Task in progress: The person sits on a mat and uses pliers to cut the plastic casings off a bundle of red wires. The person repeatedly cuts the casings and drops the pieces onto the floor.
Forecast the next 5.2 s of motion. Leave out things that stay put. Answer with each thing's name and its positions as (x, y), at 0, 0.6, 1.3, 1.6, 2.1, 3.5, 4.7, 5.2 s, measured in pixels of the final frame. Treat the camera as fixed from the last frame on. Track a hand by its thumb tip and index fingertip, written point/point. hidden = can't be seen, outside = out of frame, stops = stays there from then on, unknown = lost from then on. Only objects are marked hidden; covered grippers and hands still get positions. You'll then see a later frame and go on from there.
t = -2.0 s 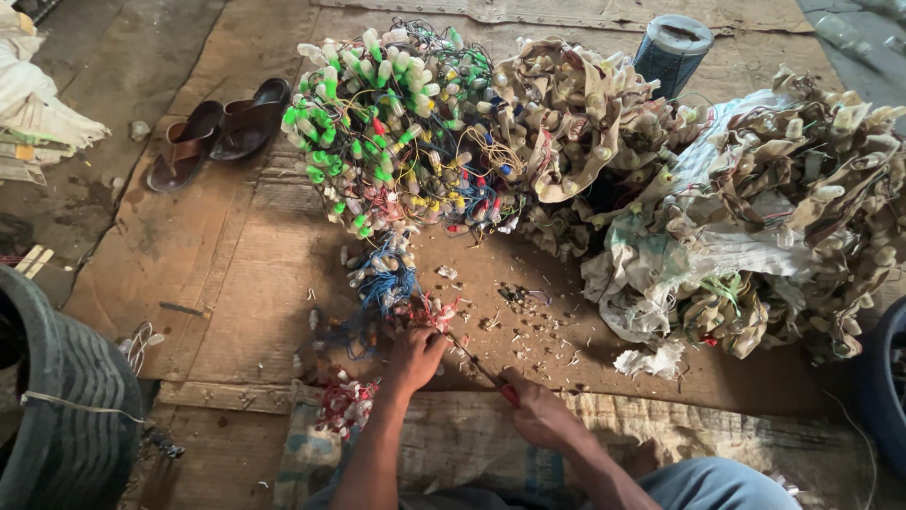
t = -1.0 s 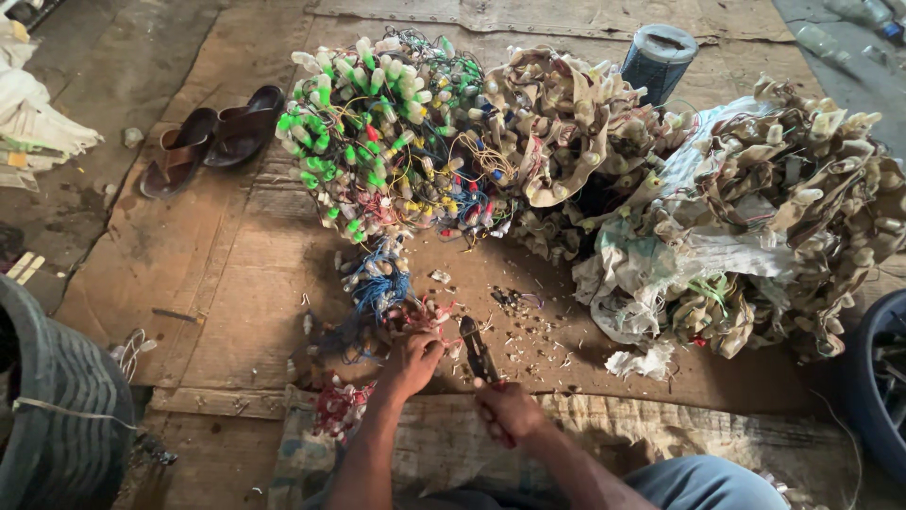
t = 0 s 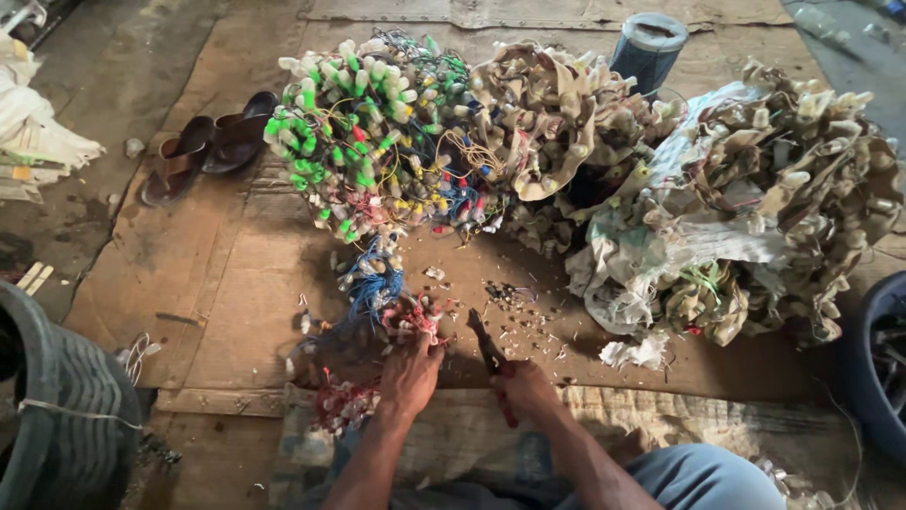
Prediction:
red-handled pliers: (494, 364) (494, 359) (486, 340) (475, 335) (499, 320) (495, 322) (478, 372) (482, 370)
left hand: (434, 358)/(440, 345) (438, 355)/(450, 338) (440, 350)/(443, 347) (452, 356)/(451, 350) (448, 359)/(454, 347) (454, 342)/(459, 330) (427, 325)/(427, 316) (432, 330)/(431, 320)
right hand: (493, 378)/(500, 387) (490, 370)/(496, 383) (469, 368)/(483, 360) (464, 355)/(475, 330) (476, 344)/(485, 337) (486, 336)/(492, 328) (485, 389)/(478, 374) (485, 384)/(486, 369)

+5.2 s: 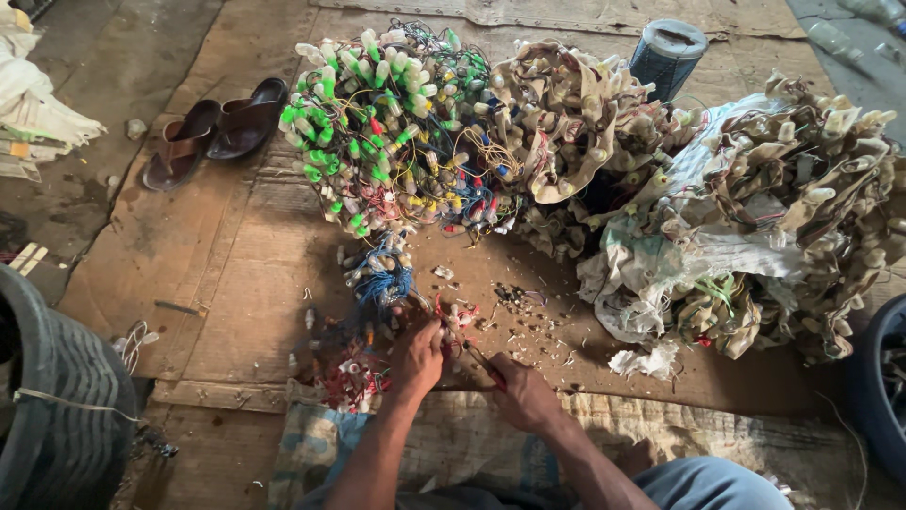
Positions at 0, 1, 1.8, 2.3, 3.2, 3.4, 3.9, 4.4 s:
red-handled pliers: (494, 374) (513, 345) (538, 402) (556, 383) stops
bundle of red wires with white casings: (403, 358) (405, 358) (412, 355) (410, 358) (408, 357) (414, 362) (416, 377) (412, 359)
left hand: (440, 330)/(438, 321) (454, 345)/(449, 315) (459, 353)/(457, 344) (453, 360)/(461, 351) (442, 357)/(450, 349) (452, 379)/(459, 375) (484, 425)/(488, 415) (445, 364)/(446, 360)
right hand: (493, 387)/(495, 372) (508, 360)/(519, 364) (497, 361)/(504, 335) (477, 361)/(474, 342) (491, 353)/(479, 348) (476, 354)/(468, 352) (471, 361)/(473, 354) (471, 375)/(486, 364)

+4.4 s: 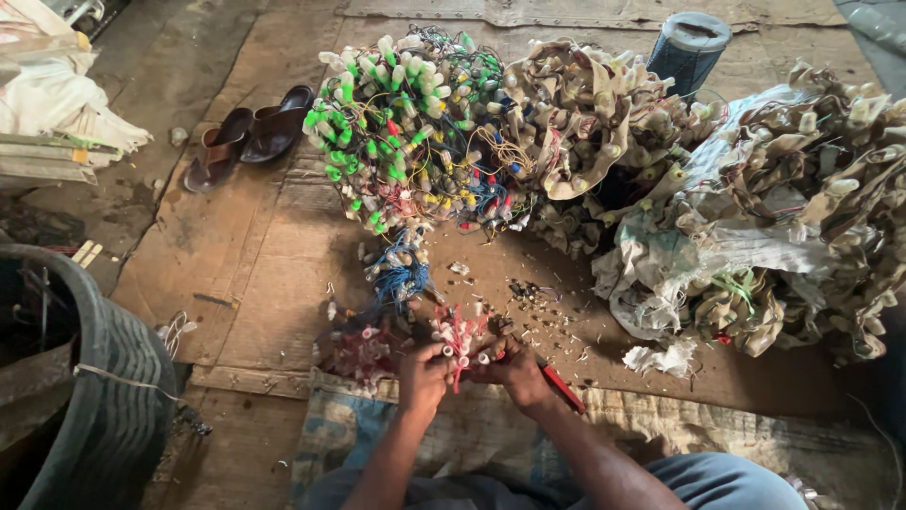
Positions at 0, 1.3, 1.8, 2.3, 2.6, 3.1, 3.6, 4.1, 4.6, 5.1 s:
bundle of red wires with white casings: (425, 353) (416, 343) (426, 343) (434, 367) (423, 374) (421, 362) (421, 362) (420, 364) (436, 356) (430, 349)
left hand: (458, 359)/(459, 355) (465, 363)/(458, 355) (455, 398)/(472, 376) (478, 423)/(479, 411) (489, 384)/(471, 382) (455, 365)/(437, 330) (430, 350)/(422, 330) (432, 344)/(438, 333) (394, 322)/(418, 323) (432, 349)/(422, 324)
right hand: (482, 369)/(496, 359) (477, 373)/(466, 350) (508, 359)/(494, 336) (506, 356)/(508, 337) (499, 365)/(498, 329) (508, 375)/(492, 331) (486, 367)/(470, 332) (486, 337)/(481, 348) (500, 331)/(493, 338) (505, 329)/(497, 333)

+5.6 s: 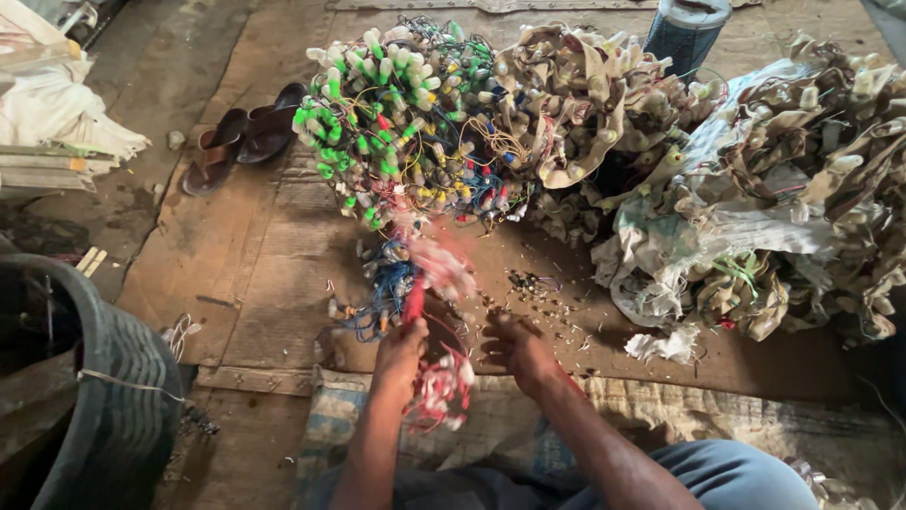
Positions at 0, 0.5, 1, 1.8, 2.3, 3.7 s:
red-handled pliers: (563, 377) (563, 377) (563, 377) (563, 377) (563, 377) (432, 449)
bundle of red wires with white casings: (425, 326) (386, 326) (386, 328) (392, 327) (429, 330) outside
left hand: (422, 321)/(426, 328) (386, 313)/(400, 313) (377, 306)/(405, 314) (427, 350)/(437, 333) (443, 357)/(446, 343) outside
right hand: (502, 319)/(491, 320) (446, 393)/(438, 382) (458, 375)/(445, 361) (490, 340)/(487, 315) (487, 338)/(484, 329) (516, 341)/(514, 334)

